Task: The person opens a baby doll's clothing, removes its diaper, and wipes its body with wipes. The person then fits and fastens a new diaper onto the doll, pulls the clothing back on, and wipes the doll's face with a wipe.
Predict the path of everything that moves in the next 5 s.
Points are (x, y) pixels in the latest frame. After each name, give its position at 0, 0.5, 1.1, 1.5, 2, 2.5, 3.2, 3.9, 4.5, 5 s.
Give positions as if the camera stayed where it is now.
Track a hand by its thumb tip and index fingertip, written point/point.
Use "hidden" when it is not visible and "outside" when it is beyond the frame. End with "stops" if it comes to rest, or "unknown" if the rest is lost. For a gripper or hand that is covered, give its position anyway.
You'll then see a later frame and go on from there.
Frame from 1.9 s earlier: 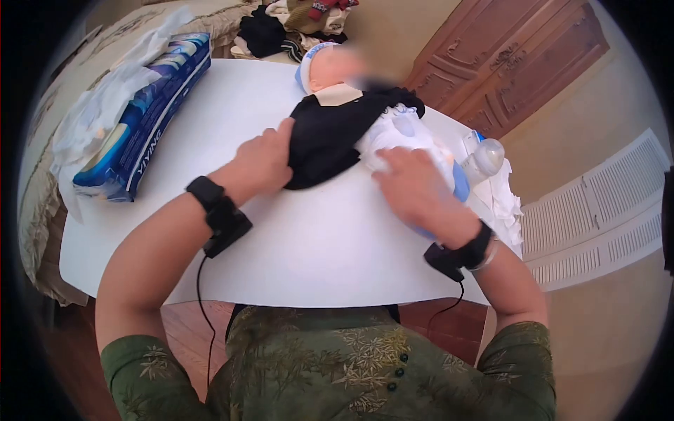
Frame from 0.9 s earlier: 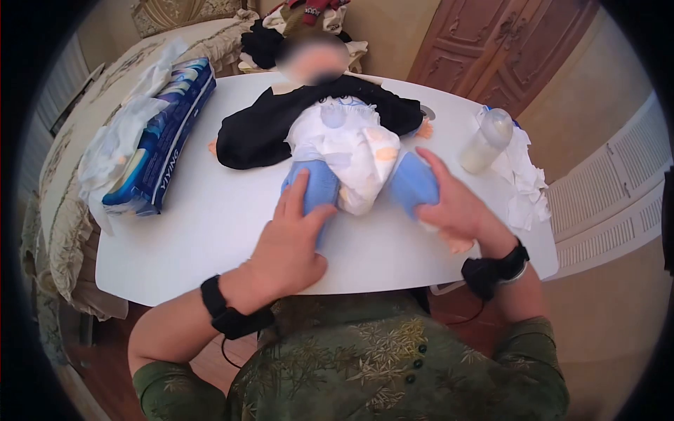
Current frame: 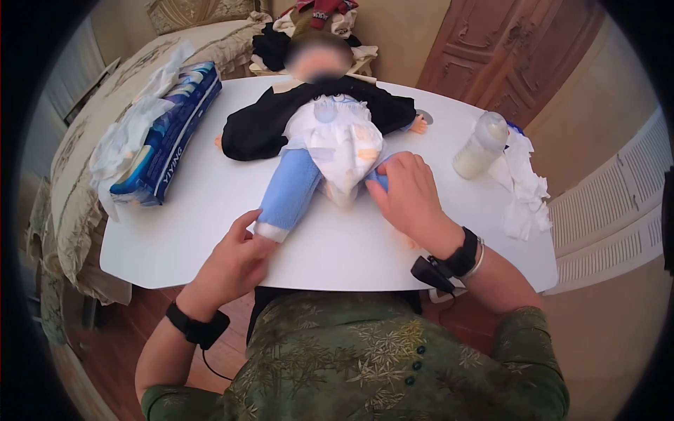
baby doll: (329, 118) (320, 115) (293, 136) (276, 145) (268, 147) (275, 144) (269, 145) (265, 147) (252, 147) (266, 147)
white diaper: (340, 145) (334, 140) (340, 155) (314, 149) (298, 151) (325, 167) (314, 170) (313, 174) (298, 166) (286, 177)
left hand: (262, 262)/(276, 248) (262, 255)/(267, 244) (229, 266)/(226, 232) (220, 273)/(214, 243) (212, 274)/(201, 246) (205, 281)/(197, 257) (202, 285)/(199, 268) (204, 292)/(203, 270) (180, 291)/(173, 258) (142, 238)/(144, 187)
right hand: (376, 186)/(381, 173) (383, 142)/(386, 145) (395, 144)/(398, 142) (340, 184)/(331, 178) (319, 183)/(308, 177) (343, 154)/(350, 143) (344, 138)/(357, 134) (319, 138)/(324, 127) (305, 116)/(315, 110) (343, 134)/(359, 128)

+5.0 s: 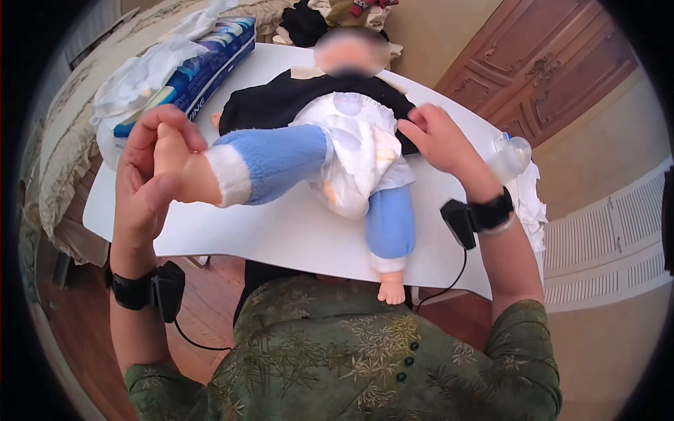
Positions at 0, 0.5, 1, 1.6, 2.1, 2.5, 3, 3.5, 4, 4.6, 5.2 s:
baby doll: (348, 114) (348, 119) (353, 117) (354, 116) (353, 117) (356, 116) (363, 119) stops
black and cream doll outfit: (342, 85) (342, 85) (342, 85) (342, 85) (342, 85) (342, 85) (342, 85) (342, 85) (355, 88) (361, 89) (355, 121)
white diaper: (356, 149) (356, 149) (356, 143) (359, 133) (357, 139) (361, 151) (366, 151) (373, 151) (379, 161) stops
left hand: (173, 186)/(182, 122) (235, 286)/(253, 236) (346, 216)/(358, 203) (353, 194)/(366, 177) (365, 237)/(383, 185) (313, 164)/(300, 145) (303, 146)/(296, 146) (303, 168)/(301, 162) (274, 109)/(276, 85) (278, 107)/(283, 90) (336, 219)/(348, 211)
right hand: (402, 124)/(414, 122) (372, 252)/(392, 187) (418, 229)/(395, 193) (425, 229)/(405, 193) (403, 251)/(410, 199) (395, 186)/(400, 148) (397, 152)/(391, 142) (400, 155)/(392, 148) (429, 125)/(443, 108) (459, 131)/(460, 127) (406, 216)/(414, 212)

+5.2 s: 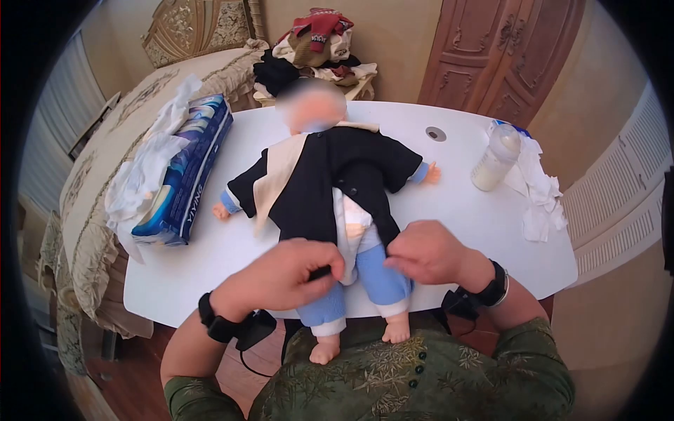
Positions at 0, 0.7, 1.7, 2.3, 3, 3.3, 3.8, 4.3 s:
baby doll: (329, 181) (329, 181) (329, 181) (329, 181) (329, 181) (340, 183) (363, 180) (364, 184)
black and cream doll outfit: (326, 179) (332, 190) (332, 185) (326, 189) (340, 198) (345, 201) (378, 195) (379, 193)
left hand: (324, 280)/(330, 271) (281, 257)/(282, 218) (278, 317)/(275, 311) (319, 268)/(305, 257) (316, 295)/(331, 249) (312, 291)/(323, 234) (398, 295)/(421, 258) (339, 206)/(347, 164)
right hand: (392, 256)/(400, 250) (399, 236)/(386, 207) (446, 286)/(456, 275) (393, 225)/(401, 223) (400, 252)/(383, 227) (395, 194)/(391, 191) (418, 171)/(408, 156) (356, 105)/(367, 112)

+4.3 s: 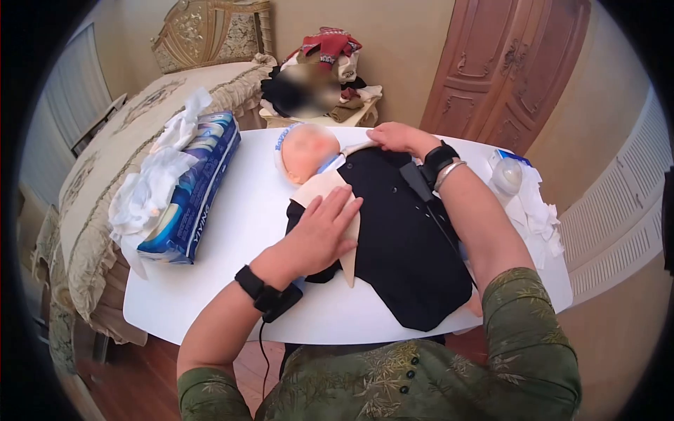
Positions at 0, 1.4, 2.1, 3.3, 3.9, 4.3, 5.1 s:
black and cream doll outfit: (384, 223) (389, 231) (403, 236) (394, 229) (389, 232) (389, 231) (399, 225)
left hand: (349, 239)/(359, 198) (362, 278)/(349, 239) (362, 279)/(360, 273) (327, 260)/(340, 219) (308, 260)/(308, 240) (322, 236)/(328, 237) (307, 241)/(312, 209)
right hand: (366, 135)/(375, 141) (430, 218)/(422, 199) (466, 249)/(460, 221) (435, 233)/(437, 201) (406, 217)/(405, 186) (464, 246)/(458, 228) (425, 263)/(408, 259)

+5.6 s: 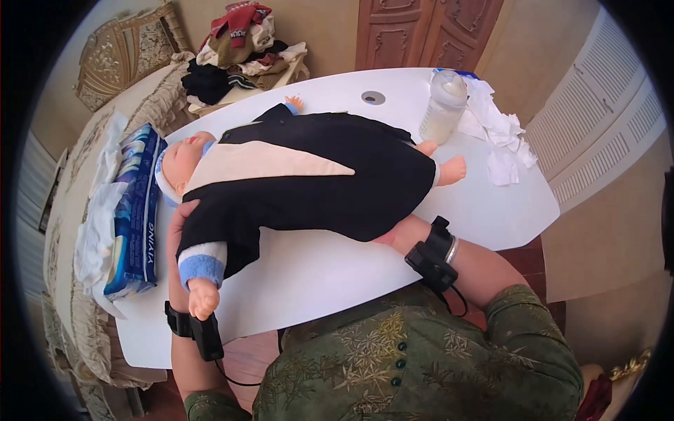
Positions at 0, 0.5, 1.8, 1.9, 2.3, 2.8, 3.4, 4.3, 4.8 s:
baby doll: (274, 163) (271, 167) (276, 186) (276, 186) (271, 191) stops
black and cream doll outfit: (305, 166) (301, 169) (304, 188) (302, 188) (300, 193) (298, 205) stops
white wipe: (504, 168) (504, 168) (504, 168) (504, 168) (504, 168) (504, 168) (504, 168) (499, 167) (458, 166)
left hand: (200, 225)/(200, 203) (187, 218)/(203, 209) (200, 237)/(219, 224) (202, 238)/(221, 225) (199, 238)/(217, 226) (192, 239)/(205, 236) (236, 226)/(224, 176) (286, 254)/(286, 189) (277, 265)/(287, 210)

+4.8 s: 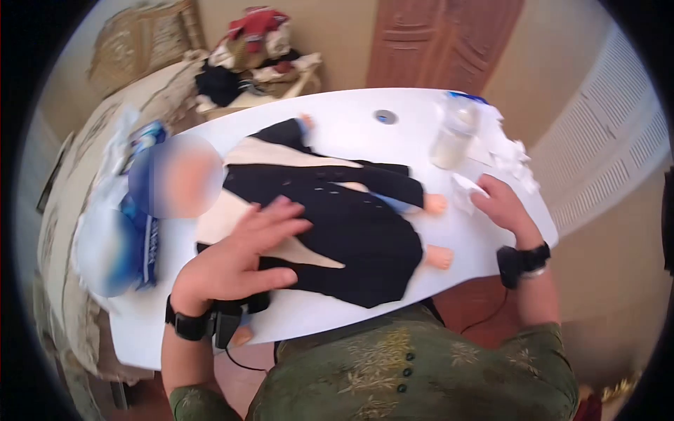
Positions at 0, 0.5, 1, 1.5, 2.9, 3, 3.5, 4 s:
white wipe: (465, 192) (409, 156) (443, 186) (481, 191) (310, 124) (271, 126) (250, 140) (263, 134)
left hand: (290, 279)/(303, 225) (164, 226)/(185, 197) (164, 230)/(180, 213) (193, 228)/(212, 223) (166, 196)/(197, 194) (170, 200)/(203, 198) (171, 181)/(200, 168) (169, 167)/(193, 154)
right hand: (471, 197)/(472, 191) (423, 155)/(411, 152) (449, 184)/(449, 176) (487, 192)/(487, 187) (326, 131)/(330, 128) (285, 134)/(293, 131) (271, 155)/(269, 145) (283, 153)/(280, 143)

